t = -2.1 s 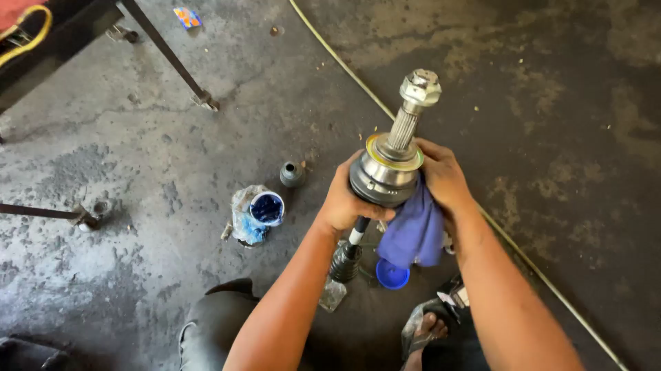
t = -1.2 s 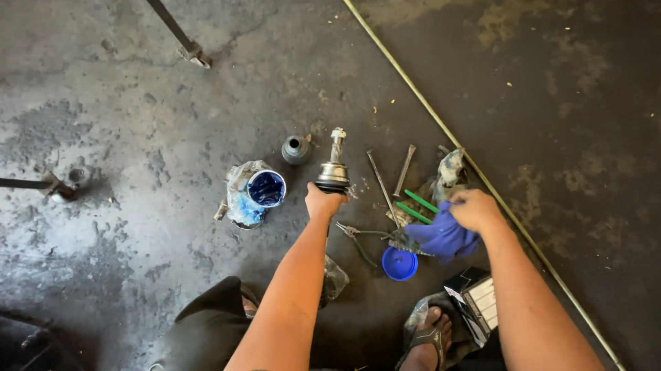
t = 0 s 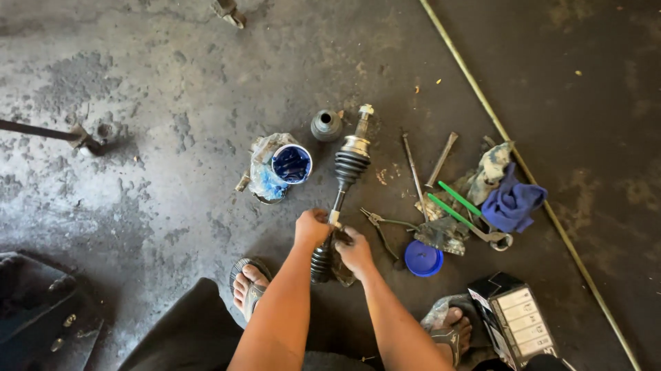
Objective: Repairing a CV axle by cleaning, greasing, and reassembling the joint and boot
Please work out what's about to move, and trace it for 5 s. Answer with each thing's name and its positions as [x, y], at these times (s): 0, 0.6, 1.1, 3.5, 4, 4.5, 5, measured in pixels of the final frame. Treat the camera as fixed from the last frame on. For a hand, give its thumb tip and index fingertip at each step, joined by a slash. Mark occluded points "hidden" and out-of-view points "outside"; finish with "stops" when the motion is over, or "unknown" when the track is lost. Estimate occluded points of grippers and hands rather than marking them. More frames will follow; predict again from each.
tub of blue grease: [291, 165] [291, 165] [291, 165] [622, 273] [584, 254] stops
small metal boot clamp: [336, 224] [338, 191] [338, 187] [333, 189] stops
left hand: [332, 228]/[326, 217] [332, 185]/[326, 185] [336, 183]/[331, 181] [322, 193]/[320, 191] [324, 186]/[324, 188] [326, 185]/[332, 197] [323, 183]/[329, 193]
right hand: [333, 243]/[338, 226] [346, 191]/[347, 192] [348, 190]/[349, 189] [606, 253]/[628, 269] [350, 204]/[354, 194] [343, 202]/[348, 194] [341, 196]/[346, 192]

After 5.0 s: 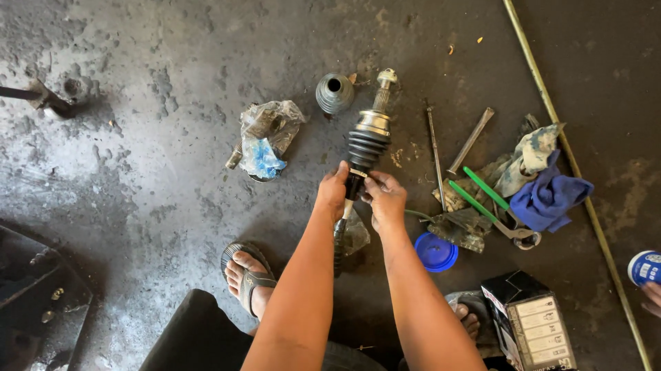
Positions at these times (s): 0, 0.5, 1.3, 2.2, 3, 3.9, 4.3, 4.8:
CV axle with black boots: [355, 178] [354, 176] [354, 173] [392, 159] [388, 151] stops
small metal boot clamp: [358, 172] [355, 171] [348, 189] [386, 154] [385, 153] [386, 152] [383, 157] [380, 163]
left hand: [343, 159]/[350, 169] [357, 167]/[345, 166] [342, 182]/[339, 174] [383, 154]/[378, 146] [393, 160]/[384, 145] [397, 160]/[387, 147] [390, 160]/[377, 147] [380, 167]/[369, 156]
right hand: [366, 179]/[371, 172] [359, 178]/[362, 171] [356, 190]/[357, 181] [395, 162]/[391, 157] [387, 153]/[397, 157] [389, 154]/[394, 158] [386, 162]/[389, 164] [375, 164]/[386, 166]

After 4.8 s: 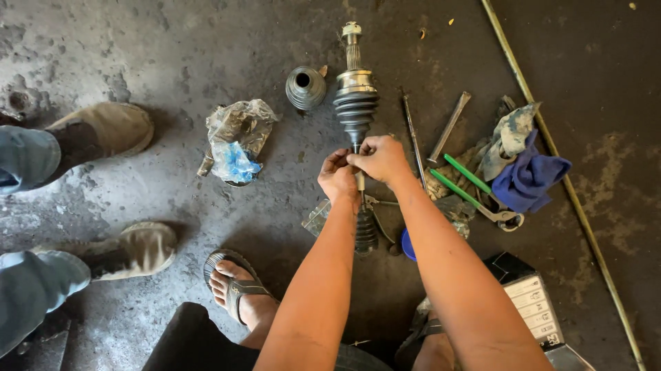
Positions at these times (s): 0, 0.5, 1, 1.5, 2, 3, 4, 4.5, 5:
small metal boot clamp: [354, 158] [356, 158] [356, 157] [358, 159] [360, 158] [361, 158] [363, 140] stops
left hand: [355, 161]/[343, 150] [359, 166]/[341, 152] [360, 165]/[348, 151] [357, 164]/[348, 153] [356, 160]/[351, 152] [359, 159]/[355, 154] [352, 137]/[351, 146] [364, 142]/[350, 138] [356, 144]/[350, 139]
right hand: [349, 160]/[360, 160] [361, 159]/[367, 158] [359, 157]/[364, 158] [364, 160]/[365, 160] [369, 159]/[369, 155] [370, 161]/[369, 150] [371, 147]/[371, 138] [371, 149]/[371, 140] [374, 143]/[380, 135]

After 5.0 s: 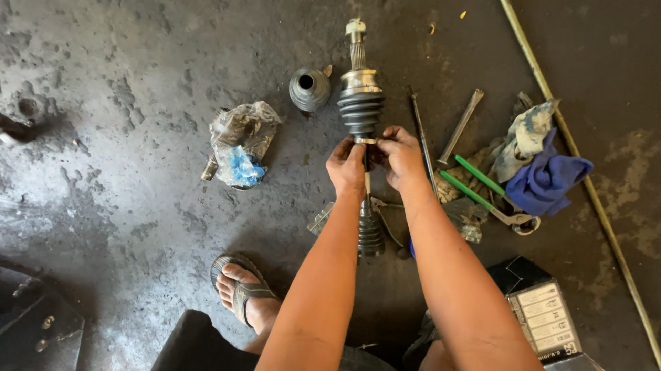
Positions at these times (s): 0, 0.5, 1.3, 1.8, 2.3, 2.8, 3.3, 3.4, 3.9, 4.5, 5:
right hand: [377, 141]/[384, 134] [362, 141]/[375, 134] [356, 141]/[377, 130] [358, 138]/[381, 120] [361, 139]/[383, 118] [363, 140]/[373, 124] [364, 143]/[378, 129] [366, 144]/[378, 136] [365, 146]/[372, 143] stops

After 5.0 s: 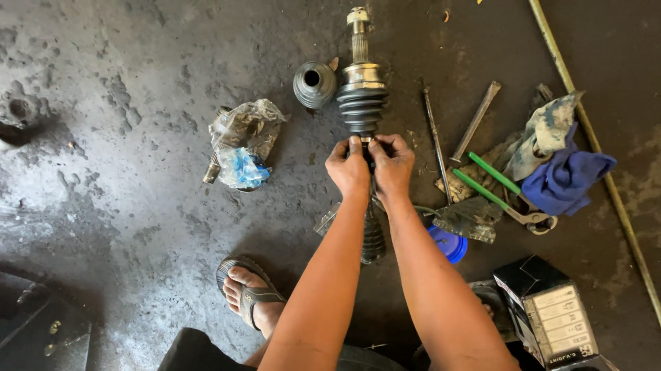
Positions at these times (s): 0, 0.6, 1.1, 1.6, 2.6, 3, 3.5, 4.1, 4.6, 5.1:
CV axle with black boots: [366, 143] [361, 144] [361, 144] [348, 143] [341, 144] [339, 145] [341, 146] [360, 161] [365, 159] [378, 146]
green-handled pincers: [503, 195] [503, 195] [503, 195] [503, 195] [503, 195] [503, 195] [503, 195] [515, 179] [548, 157] [258, 258]
small metal boot clamp: [366, 139] [361, 139] [361, 140] [346, 138] [343, 141] [338, 142] [341, 140] [373, 151] [376, 149] [390, 139]
left hand: [353, 136]/[357, 137] [350, 141]/[359, 141] [348, 136]/[352, 140] [348, 135]/[349, 140] [336, 138]/[348, 149] [347, 137]/[344, 149] [354, 134]/[342, 150] [377, 166]/[360, 155] [376, 161]/[362, 154] [386, 153]/[376, 144]
right hand: [368, 144]/[373, 139] [373, 151]/[371, 135] [373, 160]/[371, 136] [370, 163]/[364, 134] [350, 143]/[356, 132] [353, 146]/[352, 138] [494, 125]/[494, 116] [511, 179]/[527, 161] [590, 90]/outside [435, 155]/[474, 48]

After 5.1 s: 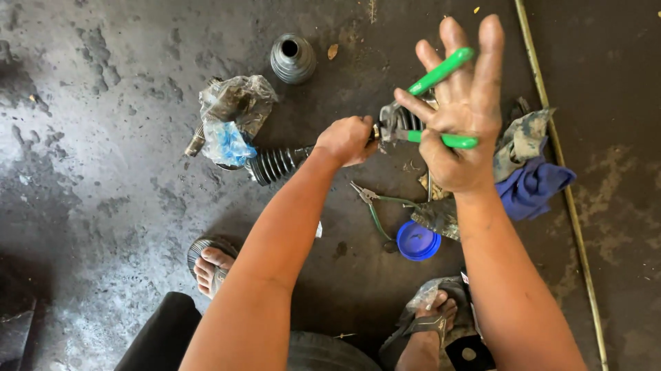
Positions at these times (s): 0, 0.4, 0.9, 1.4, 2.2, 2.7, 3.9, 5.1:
green-handled pincers: hidden [305, 119] [305, 125] [312, 112] [352, 147] [332, 147] [319, 111] [318, 81]
right hand: [434, 138]/[493, 34] [405, 151]/[448, 52] [401, 153]/[444, 63] [416, 142]/[425, 84] [418, 173]/[423, 118] [450, 139]/[458, 83] [407, 161]/[419, 64] [403, 130]/[402, 83]

